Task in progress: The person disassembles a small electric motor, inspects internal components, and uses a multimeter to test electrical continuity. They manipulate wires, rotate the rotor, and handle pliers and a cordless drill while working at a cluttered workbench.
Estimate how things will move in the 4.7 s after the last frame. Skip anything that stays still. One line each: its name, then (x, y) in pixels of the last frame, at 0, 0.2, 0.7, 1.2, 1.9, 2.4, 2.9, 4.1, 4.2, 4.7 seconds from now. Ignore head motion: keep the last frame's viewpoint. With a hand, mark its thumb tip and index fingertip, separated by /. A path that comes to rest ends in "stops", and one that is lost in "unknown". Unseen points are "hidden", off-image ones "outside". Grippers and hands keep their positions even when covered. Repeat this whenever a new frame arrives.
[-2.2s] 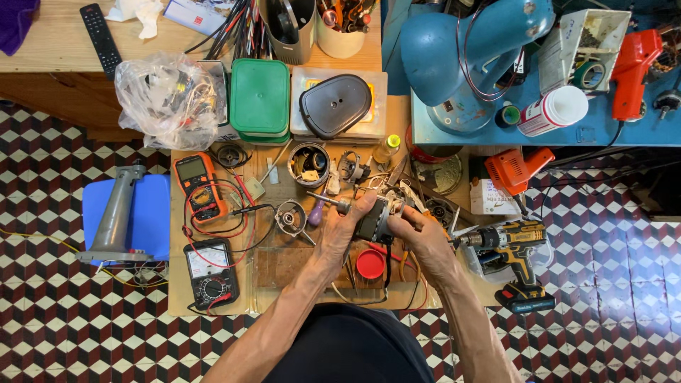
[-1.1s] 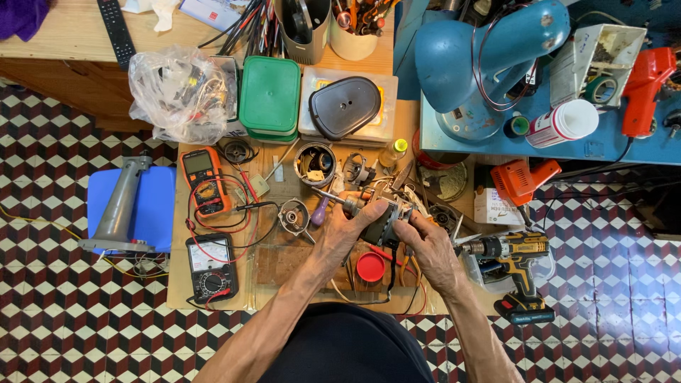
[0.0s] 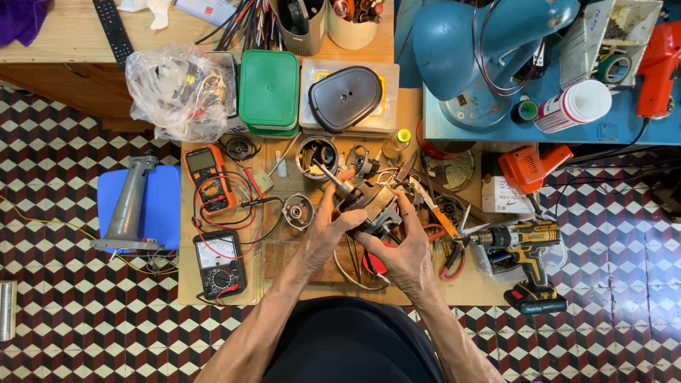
small electric motor with shaft and wires: (370, 206) (367, 206) (366, 209) (368, 212) (367, 209) (363, 205) (315, 201) (331, 211) (329, 214) (360, 221)
grey metal motor end cap: (386, 218) (383, 218) (380, 222) (382, 224) (386, 218) (376, 203) (294, 201) (311, 210) (311, 214) (360, 227)
left hand: (359, 216)/(349, 172) (355, 216)/(347, 170) (358, 219)/(342, 170) (359, 224)/(345, 170) (365, 240)/(322, 162) (370, 225)/(344, 178) (278, 204)/(337, 203) (286, 213)/(348, 215) (288, 216)/(350, 218) (351, 236)/(348, 210)
right hand: (360, 238)/(389, 191) (356, 239)/(388, 189) (356, 240)/(388, 192) (356, 245)/(390, 196) (372, 221)/(394, 193) (373, 212)/(387, 201) (382, 198)/(367, 211) (394, 214)/(390, 232) (395, 218)/(390, 236) (411, 212)/(402, 202)

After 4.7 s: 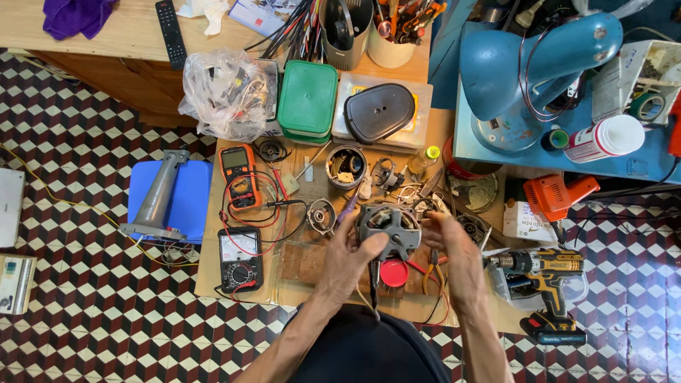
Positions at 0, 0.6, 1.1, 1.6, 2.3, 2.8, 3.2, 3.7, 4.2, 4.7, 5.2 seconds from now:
small electric motor with shaft and wires: (389, 229) (403, 237) (388, 234) (382, 234) (385, 232) (388, 229) (385, 230) (387, 232) (380, 230) (381, 224) (378, 222)
grey metal motor end cap: (389, 234) (424, 239) (410, 239) (409, 236) (415, 235) (420, 235) (423, 237) (426, 242) (424, 241) (431, 244) (396, 252)
left hand: (383, 241)/(376, 217) (350, 218)/(351, 201) (354, 203)/(370, 206) (350, 206)/(365, 208) (355, 208)/(361, 208) (356, 206)/(365, 206) (358, 204)/(368, 208) (359, 202)/(370, 207) (356, 204)/(366, 207) (349, 203)/(360, 208) (359, 209)/(380, 203)
right hand: (440, 225)/(428, 216) (415, 245)/(414, 224) (396, 244)/(411, 218) (392, 241)/(410, 218) (394, 243)/(425, 219) (400, 246)/(433, 219) (407, 250)/(435, 221) (410, 255)/(436, 224) (409, 250)/(436, 224) (408, 253)/(446, 225) (369, 274)/(418, 247)

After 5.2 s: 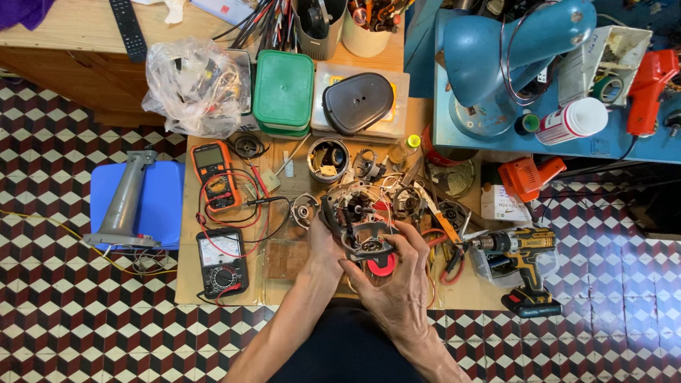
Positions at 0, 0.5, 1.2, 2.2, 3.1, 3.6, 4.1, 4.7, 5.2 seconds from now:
small electric motor with shaft and wires: (351, 213) (350, 212) (363, 213) (372, 218) (374, 216) (374, 217) (332, 218) (319, 216) (348, 215)
grey metal motor end cap: (371, 242) (364, 249) (362, 254) (388, 259) (384, 252) (384, 250) (340, 255) (319, 255) (353, 246)
left hand: (331, 201)/(352, 194) (321, 190)/(345, 184) (336, 189)/(361, 184) (353, 208)/(363, 208) (347, 209)/(359, 209) (346, 209)/(359, 208) (315, 208)/(327, 208) (295, 215)/(315, 217) (327, 196)/(344, 203)
right hand: (345, 266)/(393, 236) (365, 270)/(380, 240) (370, 234)/(380, 213) (383, 232)/(380, 218) (389, 231)/(386, 217) (397, 230)/(396, 215) (421, 241)/(422, 238) (509, 210)/(507, 206) (658, 97)/(649, 102)

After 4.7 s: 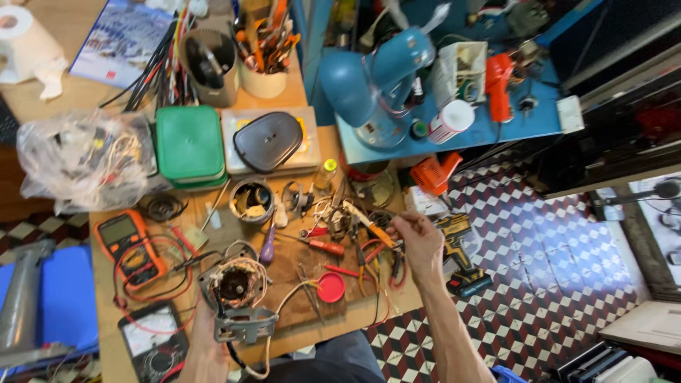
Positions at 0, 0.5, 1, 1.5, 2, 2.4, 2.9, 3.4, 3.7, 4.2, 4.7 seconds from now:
small electric motor with shaft and wires: (235, 283) (264, 272) (265, 268) (259, 267) (252, 275) (255, 276) (256, 279) (270, 251) (273, 255) (281, 254) (285, 254)
grey metal motor end cap: (245, 324) (279, 302) (281, 295) (271, 303) (267, 313) (268, 314) (272, 318) (284, 286) (292, 282) (302, 283) (307, 281)
left hand: (206, 291)/(231, 285) (236, 260)/(258, 261) (242, 257)/(263, 259) (238, 260)/(259, 262) (232, 268)/(254, 269) (234, 270)/(257, 271) (234, 273)/(255, 270) (243, 248)/(268, 245) (244, 255)/(263, 245) (248, 260)/(267, 250) (257, 254)/(268, 245)
right hand: (399, 221)/(398, 218) (470, 103)/(468, 108) (464, 108)/(460, 118) (422, 129)/(419, 131) (373, 132)/(375, 131) (375, 126)/(375, 127) (372, 136)/(372, 129) (368, 149)/(367, 149) (294, 234)/(293, 227) (289, 256)/(289, 248) (291, 258)/(282, 243)

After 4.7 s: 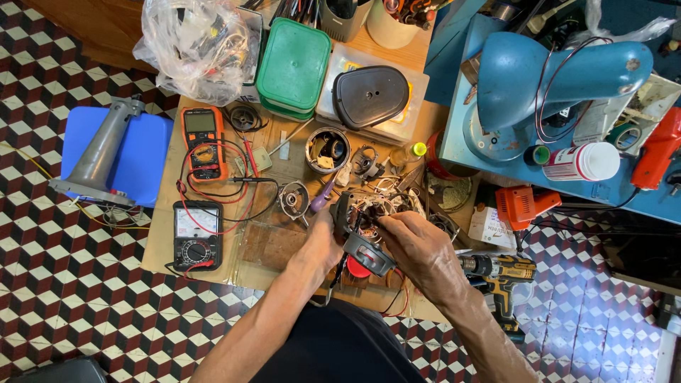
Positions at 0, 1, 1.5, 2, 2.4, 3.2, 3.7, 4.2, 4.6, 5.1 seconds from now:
small electric motor with shaft and wires: (360, 218) (370, 207) (368, 211) (376, 204) (391, 206) (398, 212) (377, 214) (375, 216) (373, 216) (366, 220)
grey metal motor end cap: (368, 255) (384, 244) (412, 230) (439, 226) (433, 238) (439, 243) (401, 225) (394, 219) (388, 219) (365, 231)
left hand: (334, 203)/(349, 200) (338, 196)/(349, 195) (334, 189)/(347, 187) (336, 180)/(340, 177) (344, 177)/(363, 181) (351, 170)/(378, 182) (337, 189)/(358, 187) (343, 195)/(364, 198) (343, 190)/(364, 201) (358, 210)/(377, 215)
right hand: (381, 238)/(382, 220) (387, 268)/(423, 244) (384, 237)/(435, 212) (409, 240)/(459, 205) (420, 265)/(468, 218) (414, 265)/(464, 218) (382, 234)/(426, 199) (381, 239)/(425, 207) (374, 238)/(411, 213) (411, 232)/(404, 213)

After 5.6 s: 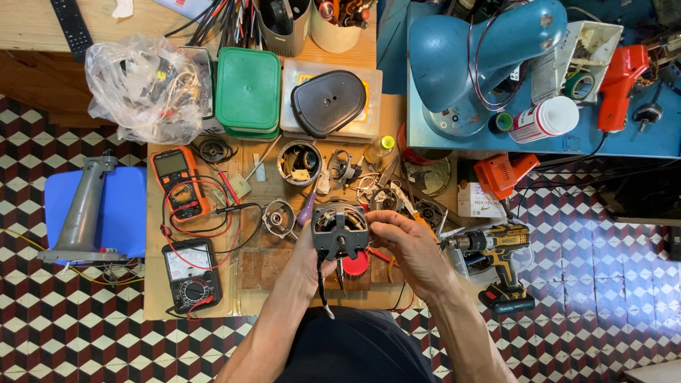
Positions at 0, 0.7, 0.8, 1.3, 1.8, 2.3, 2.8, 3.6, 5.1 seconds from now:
small electric motor with shaft and wires: (339, 226) (327, 234) (305, 235) (236, 233) (231, 226) (281, 210) (319, 209) (328, 206) (327, 201)
grey metal motor end cap: (340, 235) (326, 245) (305, 244) (232, 244) (228, 236) (280, 217) (318, 215) (330, 210) (327, 206)
metal tweezers: hidden (334, 278) (334, 278) (334, 278) (354, 276) (336, 220) (414, 195) (380, 222) hidden
left hand: (336, 213)/(347, 217) (321, 221)/(333, 224) (297, 215)/(311, 219) (234, 216)/(252, 214) (229, 207)/(246, 205) (270, 201)/(280, 200) (308, 198)/(317, 202) (318, 200)/(331, 206) (308, 193)/(323, 198)
right hand: (375, 225)/(364, 223) (413, 205)/(416, 190) (432, 209)/(433, 196) (328, 300)/(339, 293) (361, 280)/(366, 277) (337, 240)/(339, 230) (386, 200)/(389, 186) (370, 218)/(367, 198) (356, 216)/(387, 197)

